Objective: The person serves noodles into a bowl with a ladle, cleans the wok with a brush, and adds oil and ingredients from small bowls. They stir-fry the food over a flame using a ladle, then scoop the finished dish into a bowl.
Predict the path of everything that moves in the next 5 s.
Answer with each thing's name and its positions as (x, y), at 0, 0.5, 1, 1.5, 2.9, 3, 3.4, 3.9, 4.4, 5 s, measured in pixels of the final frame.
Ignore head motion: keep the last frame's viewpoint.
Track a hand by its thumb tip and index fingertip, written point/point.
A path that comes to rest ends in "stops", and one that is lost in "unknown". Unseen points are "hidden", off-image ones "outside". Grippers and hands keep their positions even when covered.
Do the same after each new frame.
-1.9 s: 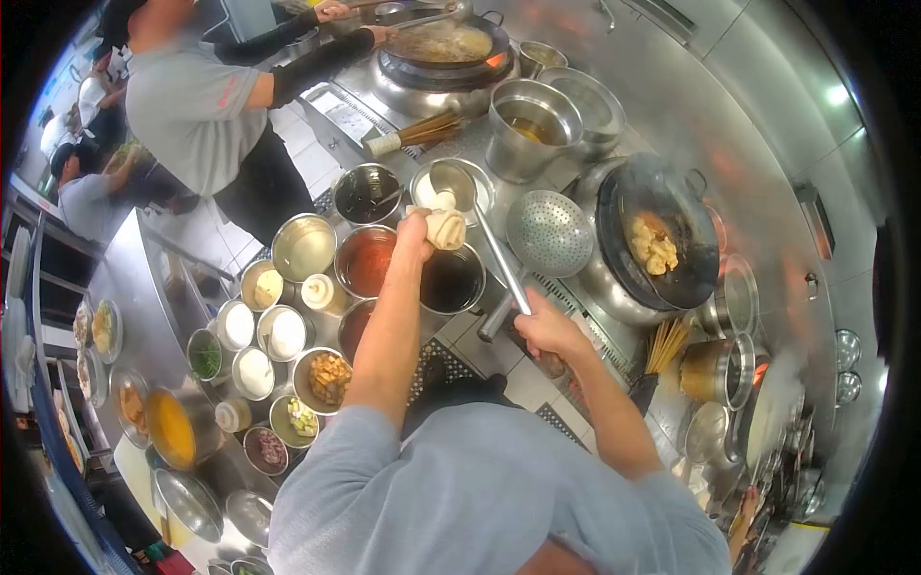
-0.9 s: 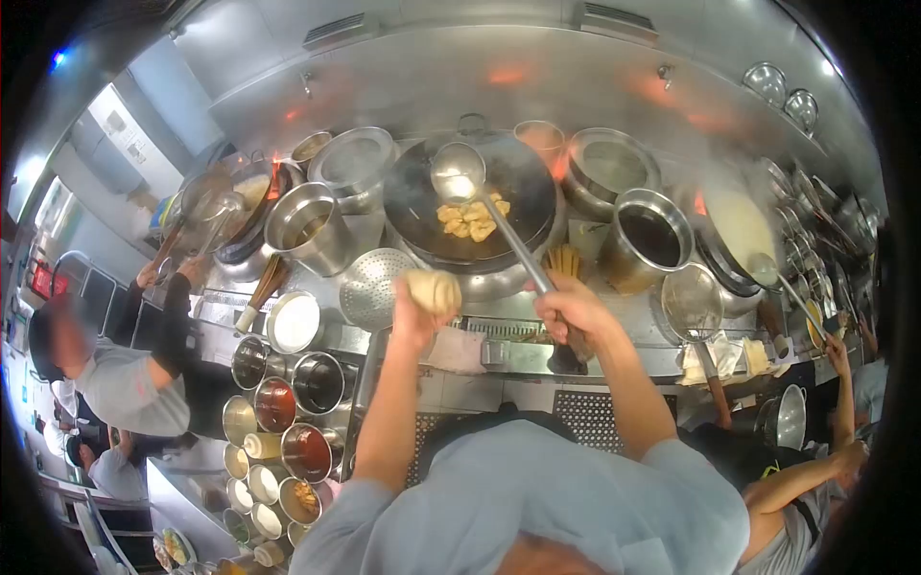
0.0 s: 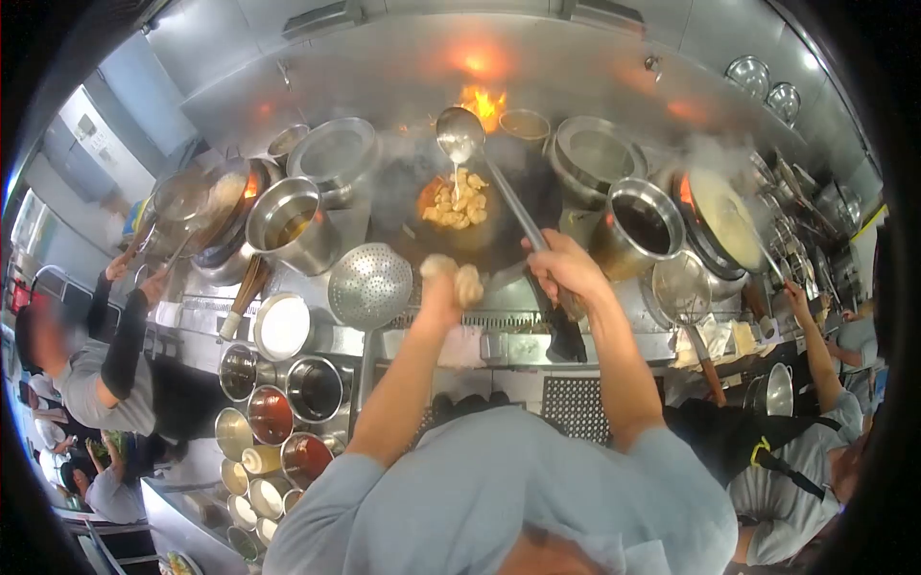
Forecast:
long steel ladle: (504, 194) (506, 223) (500, 211) (501, 238) (512, 251) (508, 245) (533, 229) (527, 255) (519, 231) (495, 244)
black wok: (463, 208) (463, 208) (467, 223) (465, 200) (461, 207) (463, 199) (461, 192) (464, 209) (462, 195) (439, 208)
beige cloth: (456, 279) (452, 273) (458, 322) (450, 274) (450, 265) (449, 268) (445, 254) (460, 270) (448, 263) (419, 486)
left hand: (454, 263)/(461, 259) (447, 257)/(455, 256) (459, 305)/(457, 298) (448, 257)/(452, 258) (444, 248)/(447, 250) (449, 252)/(453, 254) (442, 239)/(443, 239) (455, 254)/(458, 252) (444, 245)/(447, 245) (429, 493)/(415, 482)
right hand: (534, 263)/(526, 246) (533, 275)/(533, 265) (538, 265)/(540, 247) (549, 287)/(545, 272) (566, 295)/(557, 280) (546, 288)/(541, 271) (573, 300)/(572, 267) (582, 299)/(570, 277) (571, 291)/(560, 259) (512, 385)/(519, 373)

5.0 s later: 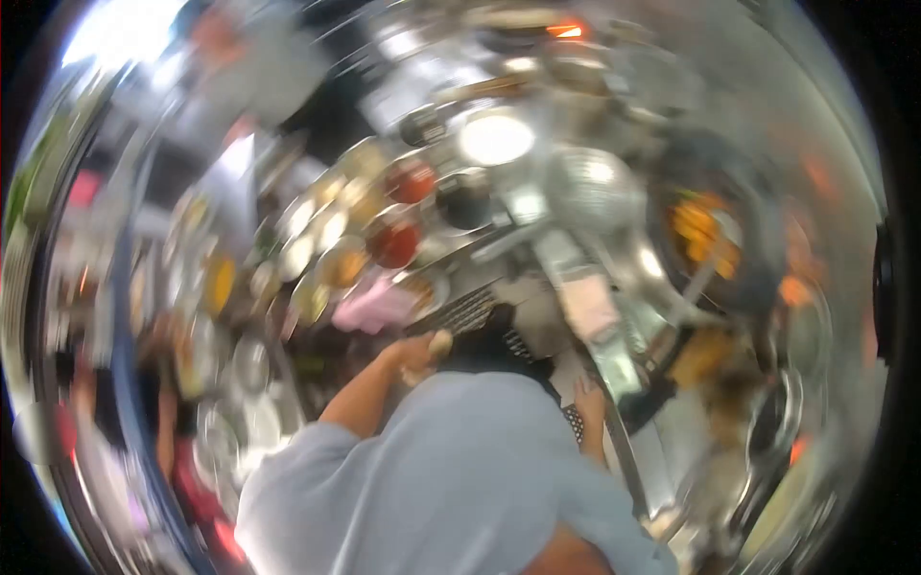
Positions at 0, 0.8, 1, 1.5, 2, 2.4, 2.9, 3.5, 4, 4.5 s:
beige cloth: (433, 349) (358, 410) (352, 408) (363, 414) (369, 372) (359, 386) (350, 409) (355, 399) (345, 382) (544, 281)
left hand: (431, 362)/(434, 343) (362, 416)/(354, 407) (358, 415)/(349, 408) (367, 404)/(367, 397) (384, 363)/(385, 356) (362, 384)/(354, 379) (351, 408)/(346, 405) (357, 400)/(351, 394) (349, 380)/(352, 366) (530, 247)/(561, 269)
right hand: (577, 379)/(589, 378) (314, 302)/(317, 299) (325, 301)/(326, 298) (300, 292)/(300, 286) (588, 212)/(603, 186) (331, 271)/(334, 268) (349, 262)/(351, 261) (359, 262)/(360, 258) (318, 241)/(326, 242) (702, 268)/(739, 253)

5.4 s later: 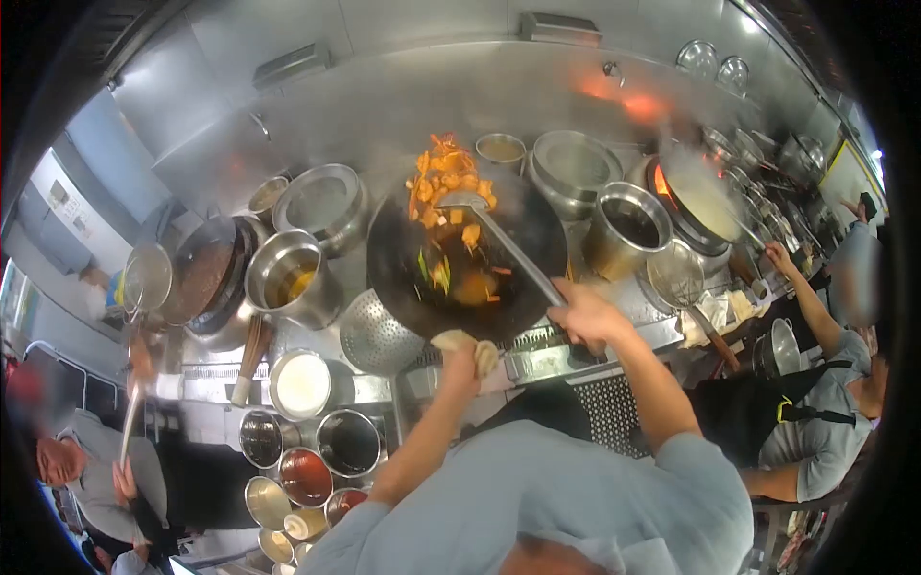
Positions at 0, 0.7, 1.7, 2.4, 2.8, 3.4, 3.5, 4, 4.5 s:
long steel ladle: (514, 252) (667, 250) (522, 268) (549, 290) (537, 292) (526, 280) (515, 275) (564, 247) (525, 321)
black wok: (466, 259) (466, 241) (470, 257) (461, 229) (464, 239) (462, 233) (463, 234) (470, 236) (486, 246)
beige cloth: (471, 349) (463, 316) (476, 352) (452, 298) (463, 304) (455, 296) (458, 316) (468, 330) (466, 331)
stir-fried food pieces: (448, 184) (458, 239) (459, 193) (452, 220) (457, 235) (460, 237) (459, 216) (462, 217) (469, 262)
left hand: (475, 330)/(474, 341) (460, 300)/(467, 303) (476, 320)/(475, 335) (449, 286)/(457, 288) (460, 285)/(471, 284) (450, 280)/(458, 282) (461, 308)/(466, 311) (474, 318)/(440, 309) (464, 320)/(472, 321)
right hand: (554, 312)/(549, 293) (688, 261)/(688, 265) (559, 316)/(553, 301) (597, 357)/(587, 328) (583, 332)/(580, 321) (571, 320)/(560, 306) (556, 322)/(550, 304) (577, 295)/(584, 301) (555, 359)/(534, 375)

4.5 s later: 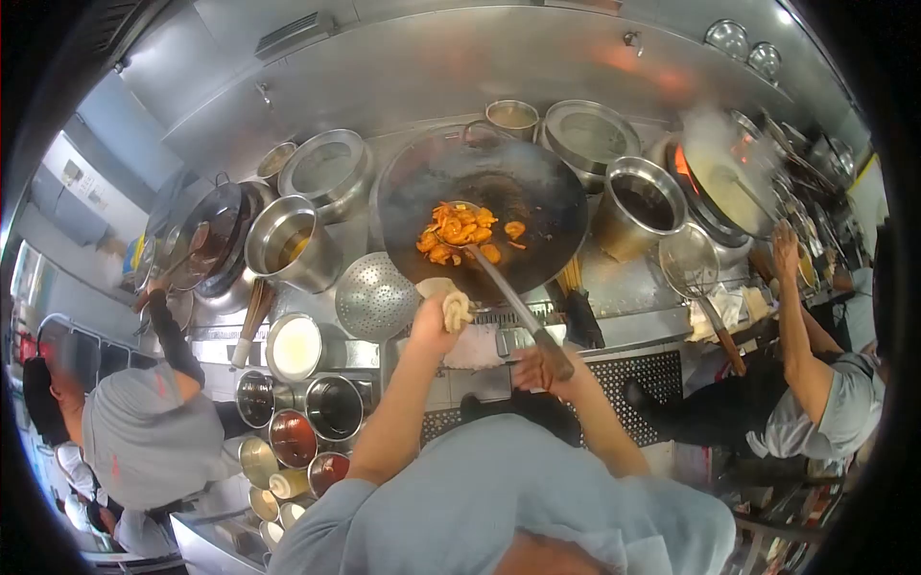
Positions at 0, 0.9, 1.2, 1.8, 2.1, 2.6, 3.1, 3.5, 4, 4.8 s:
long steel ladle: (511, 298) (543, 347) (532, 469) outside outside outside (585, 547) outside (593, 566) outside
black wok: (482, 216) (487, 364) (504, 516) outside outside outside outside outside outside (539, 573)
beige cloth: (449, 303) (516, 445) (574, 542) outside outside outside outside outside stops
stir-fried food pieces: (460, 231) (461, 341) (445, 477) outside outside stops
left hand: (448, 292)/(456, 294) (523, 439)/(516, 425) (585, 536)/(551, 532) outside outside outside outside outside stops
right hand: (537, 341)/(516, 355) (602, 347)/(597, 356) (605, 431)/(594, 440) outside outside outside (639, 536)/(633, 531) outside/(616, 574) (646, 550)/(638, 550) (644, 562)/(636, 567)

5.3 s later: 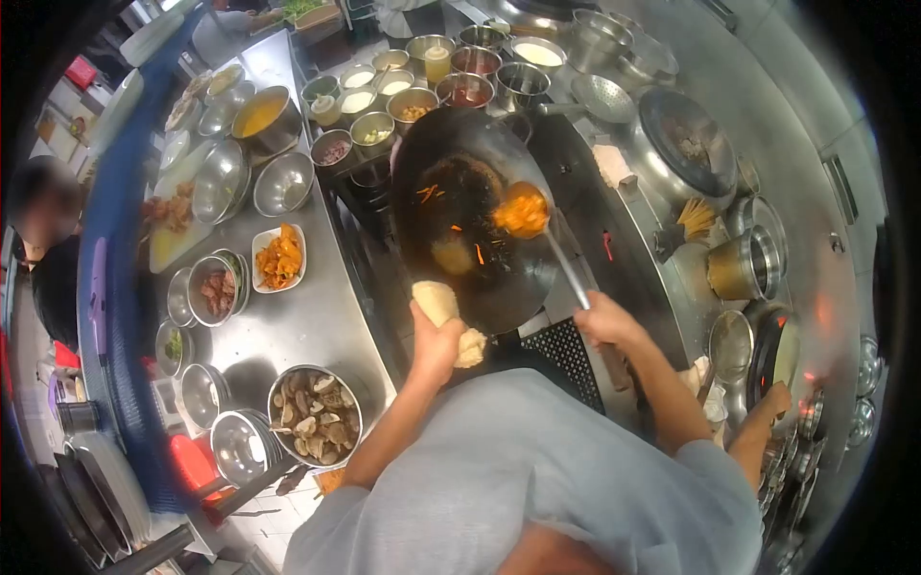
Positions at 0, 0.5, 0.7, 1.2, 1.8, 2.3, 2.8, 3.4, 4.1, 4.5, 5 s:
long steel ladle: (563, 264) (489, 286) (534, 269) (428, 277) (300, 267) (295, 258) (298, 263) (353, 223) (724, 146) (761, 188) (793, 226)
black wok: (475, 220) (485, 249) (480, 248) (438, 243) (421, 268) (421, 264) (418, 265) (400, 237) (642, 127) (685, 134) (688, 136)
beige cloth: (450, 322) (438, 315) (437, 328) (414, 311) (401, 362) (402, 357) (401, 357) (392, 355) (589, 137) (647, 116) (653, 118)
left hand: (458, 321)/(435, 294) (444, 312)/(436, 294) (442, 326)/(433, 303) (418, 306)/(405, 295) (406, 363)/(390, 341) (404, 358)/(389, 338) (405, 358)/(391, 339) (397, 352)/(391, 333) (594, 131)/(596, 135) (650, 114)/(653, 119) (657, 123)/(660, 125)
right hand: (577, 318)/(581, 313) (543, 340)/(531, 336) (561, 316)/(558, 311) (497, 324)/(486, 321) (349, 285)/(353, 277) (348, 277)/(349, 262) (353, 287)/(352, 268) (420, 282)/(411, 248) (706, 198)/(705, 190) (756, 179)/(753, 182) (784, 237)/(783, 237)

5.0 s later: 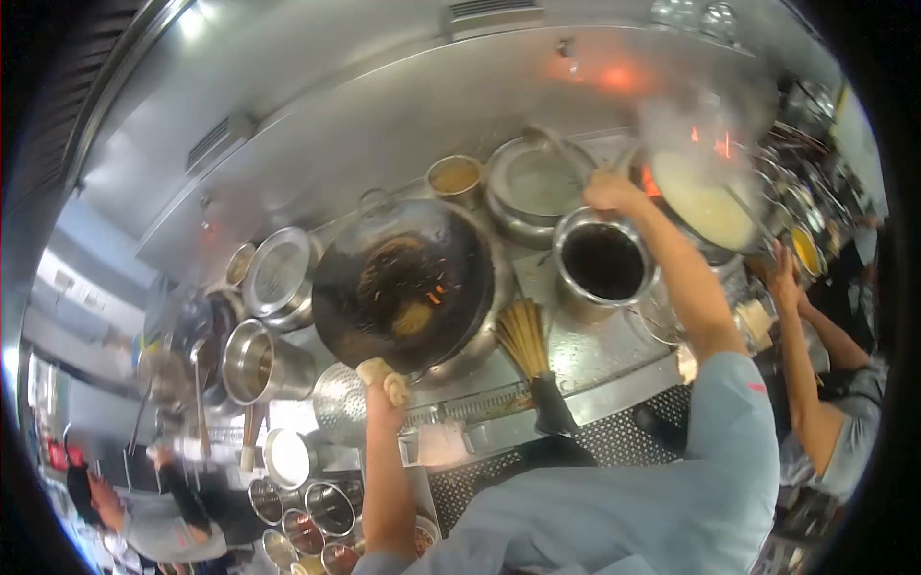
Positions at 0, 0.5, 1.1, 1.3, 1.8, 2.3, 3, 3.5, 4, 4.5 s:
long steel ladle: (571, 162) (517, 253) (397, 398) (369, 385) (368, 384) (352, 378) (335, 434) (358, 439) (350, 463) (350, 463)
beige cloth: (384, 381) (387, 421) (370, 431) (340, 422) (344, 430) (352, 428) (375, 468) (386, 460) (376, 411) (392, 375)
bamboo wok brush with black grip: (532, 362) (532, 362) (531, 368) (531, 358) (406, 318) (429, 261) (371, 284) (404, 262) (406, 261) (389, 265)
left hand: (391, 374)/(394, 370) (373, 417)/(392, 405) (349, 424)/(389, 412) (320, 418)/(351, 409) (326, 427)/(356, 411) (363, 446)/(362, 433) (392, 483)/(366, 472) (401, 470)/(382, 462) (362, 407)/(385, 390) (390, 367)/(388, 378)
right hand: (587, 193)/(584, 192) (547, 267)/(552, 276) (498, 411)/(527, 391) (531, 420)/(547, 386) (438, 344)/(419, 317) (457, 281)/(447, 256) (392, 314)/(389, 294) (417, 291)/(420, 269) (412, 292)/(413, 285) (400, 288)/(391, 277)

